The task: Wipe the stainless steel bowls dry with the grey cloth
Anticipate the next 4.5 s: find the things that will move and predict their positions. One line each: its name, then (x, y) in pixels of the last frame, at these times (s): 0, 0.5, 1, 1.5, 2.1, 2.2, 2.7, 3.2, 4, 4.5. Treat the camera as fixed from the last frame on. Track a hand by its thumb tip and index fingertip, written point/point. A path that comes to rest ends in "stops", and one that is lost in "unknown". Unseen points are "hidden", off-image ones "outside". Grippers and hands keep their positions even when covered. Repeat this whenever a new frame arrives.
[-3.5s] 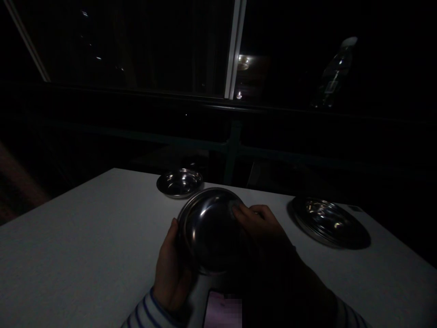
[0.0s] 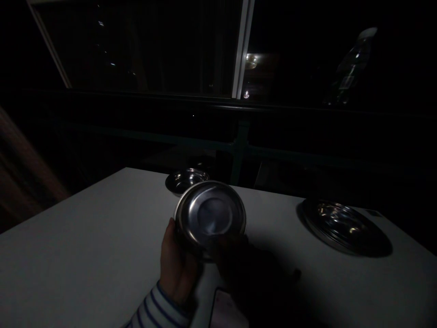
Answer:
stainless steel bowl: (210, 220) (219, 225) (212, 223) (219, 228) (214, 221) (215, 222) (224, 229) (225, 233) (227, 234) (222, 225)
grey cloth: (214, 242) (218, 231) (223, 235) (219, 238) (224, 242) (231, 231) (219, 244) (228, 227) (226, 226) (211, 252)
left hand: (183, 218)/(191, 211) (189, 222)/(198, 216) (186, 221)/(196, 213) (188, 221)/(199, 215) (183, 219)/(193, 211) (184, 219)/(194, 210) (192, 221)/(203, 215) (197, 223)/(209, 219) (197, 224)/(209, 219) (193, 220)/(202, 213)
right hand: (224, 274)/(211, 251) (229, 259)/(214, 240) (232, 250)/(220, 234) (233, 254)/(221, 239) (236, 258)/(222, 240) (238, 257)/(224, 240) (235, 256)/(221, 237) (236, 250)/(225, 231) (228, 253)/(220, 236) (225, 265)/(213, 251)

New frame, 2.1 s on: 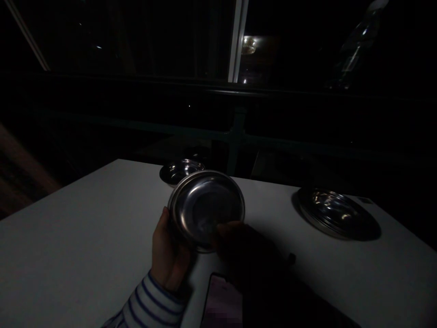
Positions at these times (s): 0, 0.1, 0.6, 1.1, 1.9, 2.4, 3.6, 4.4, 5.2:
stainless steel bowl: (206, 210) (207, 211) (216, 218) (217, 221) (220, 223) (215, 214) (217, 222) stops
grey cloth: (216, 231) (223, 220) (210, 232) (219, 216) (218, 214) (202, 240) (224, 213) (224, 211) (218, 220)
left hand: (174, 209)/(184, 201) (176, 208)/(186, 200) (183, 210)/(195, 204) (189, 212)/(201, 208) (189, 214)/(202, 208) (185, 209)/(194, 202) (189, 212)/(202, 207) stops
right hand: (228, 246)/(214, 228) (229, 244)/(216, 228) (226, 243)/(212, 225) (227, 237)/(217, 219) (219, 240)/(212, 224) (216, 252)/(204, 239) (227, 232)/(219, 217) (236, 227)/(225, 214) (227, 240)/(217, 223)

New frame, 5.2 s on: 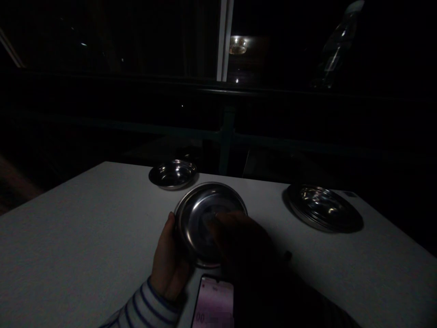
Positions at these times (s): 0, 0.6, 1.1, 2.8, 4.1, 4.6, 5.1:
grey cloth: (210, 220) (214, 235) (225, 220) (234, 195) (233, 200) (236, 191) (209, 228)
right hand: (218, 240)/(208, 223) (221, 251)/(209, 231) (231, 225)/(226, 227) (245, 209)/(233, 199) (213, 234)/(211, 205) (240, 206)/(234, 182) (208, 244)/(203, 218)

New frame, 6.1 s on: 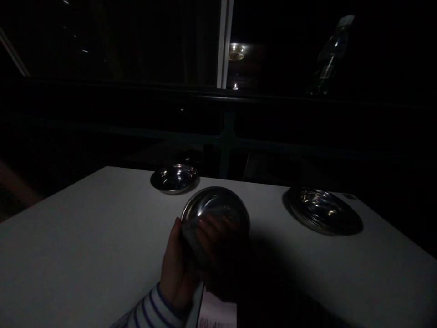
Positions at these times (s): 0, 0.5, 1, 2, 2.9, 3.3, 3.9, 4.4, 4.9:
stainless steel bowl: (215, 226) (221, 233) (211, 222) (218, 231) (212, 232) (211, 231) (215, 231) (215, 229) (214, 224)
grey cloth: (203, 233) (224, 198) (197, 230) (199, 213) (203, 205) (210, 198) (203, 207) (200, 203) (205, 225)
left hand: (187, 220)/(201, 214) (200, 221)/(212, 214) (185, 215)/(198, 208) (185, 215)/(202, 221) (183, 215)/(201, 226) (185, 217)/(207, 220) (190, 218)/(205, 210) (193, 216)/(208, 211) (185, 218)/(192, 213)
right hand: (204, 265)/(198, 230) (218, 219)/(215, 196) (200, 257)/(188, 229) (198, 234)/(192, 215) (202, 226)/(196, 206) (214, 206)/(206, 191) (203, 223)/(197, 200) (201, 214)/(195, 199) (186, 259)/(178, 240)

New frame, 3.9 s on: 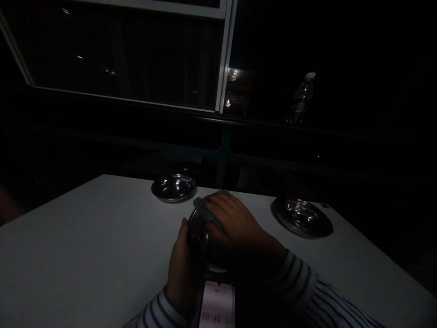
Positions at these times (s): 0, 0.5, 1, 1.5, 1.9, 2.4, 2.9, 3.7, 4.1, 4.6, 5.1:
stainless steel bowl: (216, 233) (216, 232) (215, 228) (216, 226) (212, 223) (215, 225) (222, 227) (224, 234) (231, 233) (221, 230) (223, 234)
grey cloth: (207, 212) (204, 209) (207, 228) (218, 239) (227, 242) (238, 233) (253, 228) (243, 209) (224, 215) (232, 216) (233, 236)
left hand: (194, 222)/(207, 216) (196, 221)/(210, 216) (190, 222)/(196, 218) (194, 221)/(204, 210) (186, 222)/(197, 205) (193, 223)/(205, 210) (193, 220)/(205, 213) (202, 223)/(215, 218) (201, 232)/(204, 224) (196, 223)/(209, 217) (198, 224)/(210, 218)
right hand: (208, 225)/(201, 206) (206, 218)/(199, 205) (193, 257)/(184, 242) (212, 263)/(196, 253) (223, 263)/(211, 252) (226, 254)/(238, 228) (254, 242)/(260, 215) (246, 220)/(237, 199) (201, 247)/(195, 223) (224, 244)/(219, 219) (217, 253)/(209, 231)

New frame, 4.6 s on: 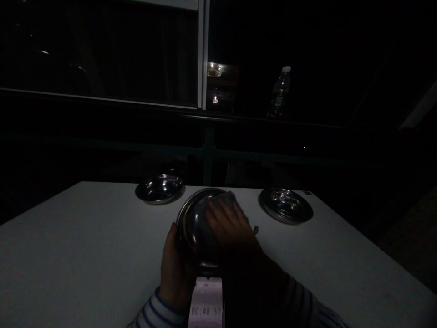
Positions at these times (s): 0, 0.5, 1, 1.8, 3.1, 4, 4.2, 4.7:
stainless steel bowl: (207, 227) (209, 230) (210, 230) (209, 231) (215, 236) (208, 232) stops
grey cloth: (217, 212) (219, 231) (212, 223) (224, 221) (228, 216) (212, 200) (196, 213) (216, 203)
left hand: (182, 223)/(195, 216) (184, 224)/(196, 217) (182, 224)/(192, 218) (184, 222)/(196, 216) (193, 225)/(204, 221) (182, 225)/(199, 230) (178, 224)/(195, 225) (175, 222)/(199, 229)
right hand: (209, 240)/(204, 217) (203, 250)/(194, 229) (198, 262)/(197, 228) (212, 246)/(209, 221) (223, 234)/(222, 212) (212, 208)/(205, 194) (187, 235)/(183, 217) (214, 209)/(207, 196)

